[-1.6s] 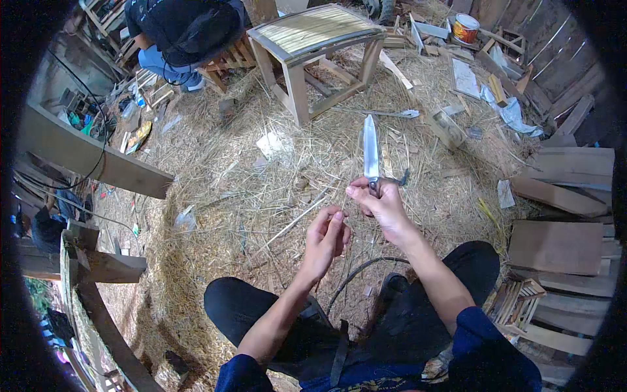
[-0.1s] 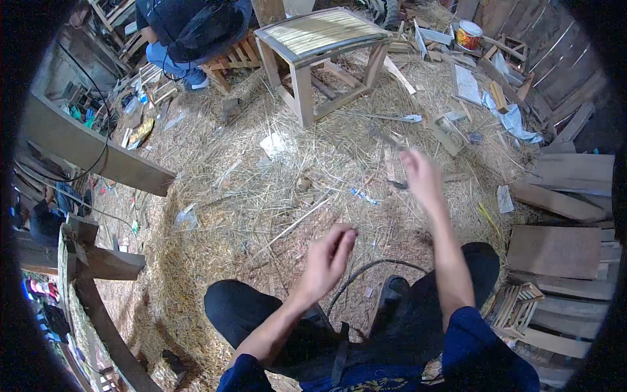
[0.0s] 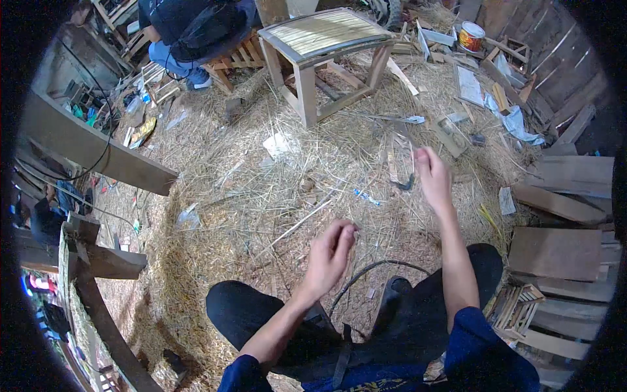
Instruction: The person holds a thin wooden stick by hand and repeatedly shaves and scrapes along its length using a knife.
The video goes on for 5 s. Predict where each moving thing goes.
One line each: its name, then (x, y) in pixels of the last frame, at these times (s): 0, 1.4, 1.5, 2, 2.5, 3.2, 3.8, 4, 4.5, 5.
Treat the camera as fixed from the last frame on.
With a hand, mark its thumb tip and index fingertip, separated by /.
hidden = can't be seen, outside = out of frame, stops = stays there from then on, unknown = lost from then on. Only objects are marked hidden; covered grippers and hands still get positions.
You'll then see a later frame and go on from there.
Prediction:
steel knife: (410, 141) (327, 206) (326, 209) (333, 209) (401, 140) (330, 203) (333, 208) (346, 193) (372, 155) (336, 198)
thin wooden stick: (371, 195) (331, 187) (334, 185) (342, 183) (361, 194) (337, 192) (345, 191) (345, 185) (330, 188) (343, 189)
left hand: (344, 226)/(349, 226) (327, 211)/(330, 207) (329, 214)/(329, 205) (335, 213)/(336, 201) (341, 219)/(346, 217) (335, 206)/(342, 204) (336, 213)/(337, 201) (340, 212)/(342, 208) (329, 202)/(335, 202) (339, 207)/(341, 205)
right hand: (411, 157)/(410, 157) (341, 210)/(344, 204) (341, 215)/(344, 208) (348, 213)/(353, 201) (410, 153)/(410, 159) (349, 210)/(351, 201) (347, 214)/(353, 201) (363, 195)/(369, 185) (385, 167)/(388, 167) (350, 206)/(356, 200)

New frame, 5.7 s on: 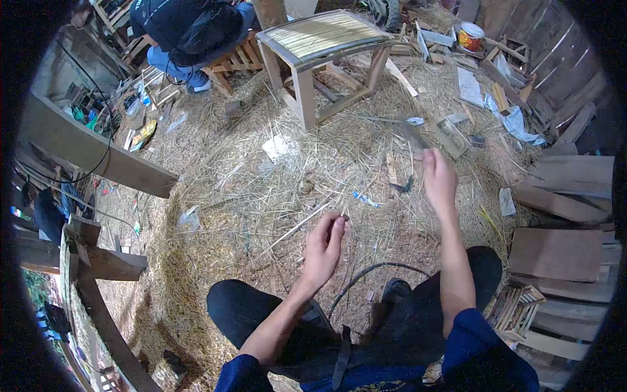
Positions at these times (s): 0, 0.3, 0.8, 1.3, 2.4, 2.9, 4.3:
steel knife: (418, 141) (345, 183) (338, 211) (419, 142) (380, 173) (354, 187) (376, 164)
thin wooden stick: (346, 207) (325, 196) (340, 199) (361, 210) (311, 170) (291, 180) (344, 191)
left hand: (340, 221)/(341, 213) (324, 204)/(326, 188) (334, 212)/(337, 200) (355, 231)/(360, 224) (323, 212)/(329, 200) (314, 195)/(320, 185) (336, 213)/(340, 212)
right hand: (425, 152)/(425, 154) (357, 195)/(361, 193) (350, 217)/(358, 206) (420, 152)/(419, 160) (370, 185)/(373, 190) (349, 209)/(350, 220) (387, 176)/(387, 176)

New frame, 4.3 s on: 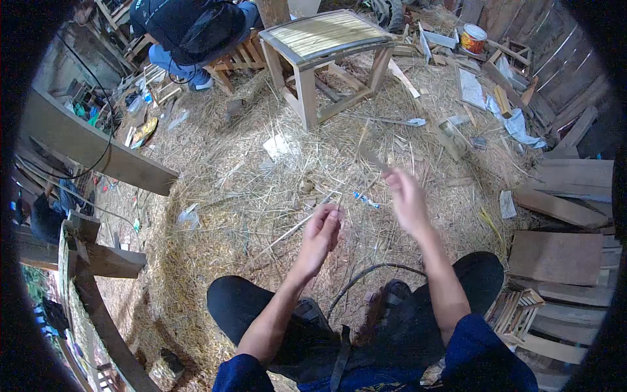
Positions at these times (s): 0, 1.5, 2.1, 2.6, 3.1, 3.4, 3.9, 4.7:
steel knife: (377, 164) (331, 219) (359, 175) (325, 219) (331, 217) (404, 149) (323, 216) (417, 148)
thin wooden stick: (345, 191) (349, 187) (343, 191) (344, 194) (344, 189) (337, 192) (338, 196) (329, 203)
left hand: (337, 213)/(341, 212) (337, 223)/(340, 216) (330, 217)/(336, 214) (332, 223)/(333, 214) (332, 223)/(335, 220) (328, 219)/(335, 218) (330, 220)/(334, 219) (318, 224)/(323, 226)
right hand: (388, 176)/(389, 177) (343, 227)/(352, 210) (371, 187)/(377, 180) (337, 227)/(346, 217) (344, 221)/(348, 208) (412, 162)/(410, 168) (338, 223)/(341, 213) (422, 164)/(421, 167)

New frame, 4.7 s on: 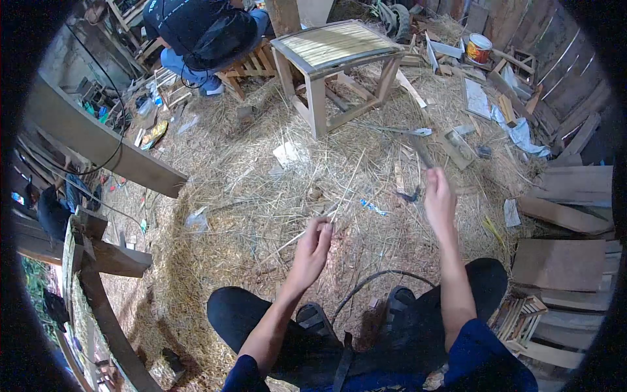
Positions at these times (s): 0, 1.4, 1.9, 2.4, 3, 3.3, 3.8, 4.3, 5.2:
steel knife: (423, 157) (413, 162) (337, 210) (326, 227) (422, 150) (345, 199) (338, 225) (387, 172) (385, 168)
thin wooden stick: (338, 208) (351, 213) (326, 200) (335, 209) (352, 207) (343, 209) (348, 210) (356, 217) (357, 220)
left hand: (327, 228)/(332, 230) (341, 229)/(343, 227) (320, 216)/(329, 220) (331, 230)/(335, 227) (345, 225)/(351, 226) (341, 219)/(348, 219) (343, 228)/(350, 227) (351, 229)/(356, 233) (353, 232)/(355, 229)
right hand: (428, 172)/(426, 175) (415, 173)/(415, 175) (355, 216)/(358, 211) (343, 231)/(345, 220) (419, 167)/(421, 166) (360, 208)/(365, 200) (354, 228)/(356, 217) (399, 180)/(399, 178) (392, 181)/(397, 176)

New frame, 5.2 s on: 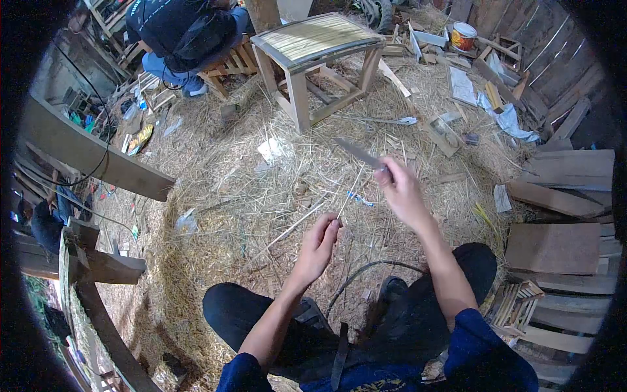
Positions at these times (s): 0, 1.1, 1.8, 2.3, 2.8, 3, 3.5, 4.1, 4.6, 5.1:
steel knife: (366, 158) (353, 176) (325, 211) (327, 221) (392, 141) (338, 193) (332, 213) (329, 217) (327, 220) (363, 169)
thin wooden stick: (341, 212) (341, 219) (327, 222) (330, 218) (341, 220) (326, 213) (338, 219) (317, 213) (327, 218) (329, 213)
left hand: (338, 224)/(340, 222) (341, 221)/(349, 227) (327, 216)/(334, 216) (331, 221)/(336, 224) (336, 226)/(342, 234) (325, 216)/(330, 222) (336, 222)/(339, 229) (316, 213)/(323, 214) (327, 222)/(333, 220) (327, 219)/(331, 224)
right hand: (374, 171)/(379, 165) (350, 195)/(348, 195) (337, 219)/(343, 211) (343, 227)/(344, 209) (404, 153)/(408, 147) (350, 203)/(359, 190) (350, 215)/(352, 201) (336, 205)/(336, 207) (342, 226)/(346, 208) (374, 180)/(381, 168)

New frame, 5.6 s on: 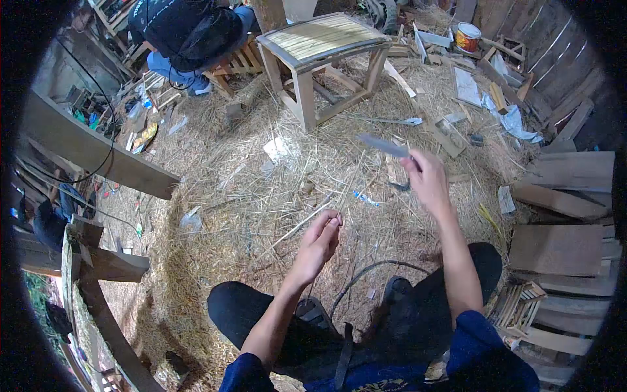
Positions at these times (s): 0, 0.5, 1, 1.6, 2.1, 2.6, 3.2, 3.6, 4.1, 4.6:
steel knife: (391, 148) (360, 170) (332, 218) (389, 149) (371, 162) (373, 170) (326, 214) (331, 220) (398, 148) (332, 216)
thin wooden stick: (339, 213) (324, 209) (327, 212) (340, 215) (324, 203) (350, 221) (330, 221) (334, 219) (331, 211) (332, 220)
left hand: (335, 220)/(340, 225) (323, 211)/(330, 214) (335, 219)/(339, 213) (339, 222)/(344, 225) (323, 209)/(330, 212) (351, 224)/(354, 226) (332, 215)/(337, 212) (335, 223)/(341, 219) (329, 216)/(336, 217) (334, 214)/(341, 218)
right hand: (397, 165)/(401, 162) (369, 183)/(376, 186) (346, 224)/(351, 209) (400, 161)/(406, 161) (378, 175)/(384, 174) (366, 187)/(366, 189) (341, 222)/(346, 209) (348, 226)/(354, 209) (402, 158)/(406, 163) (345, 220)/(351, 211)

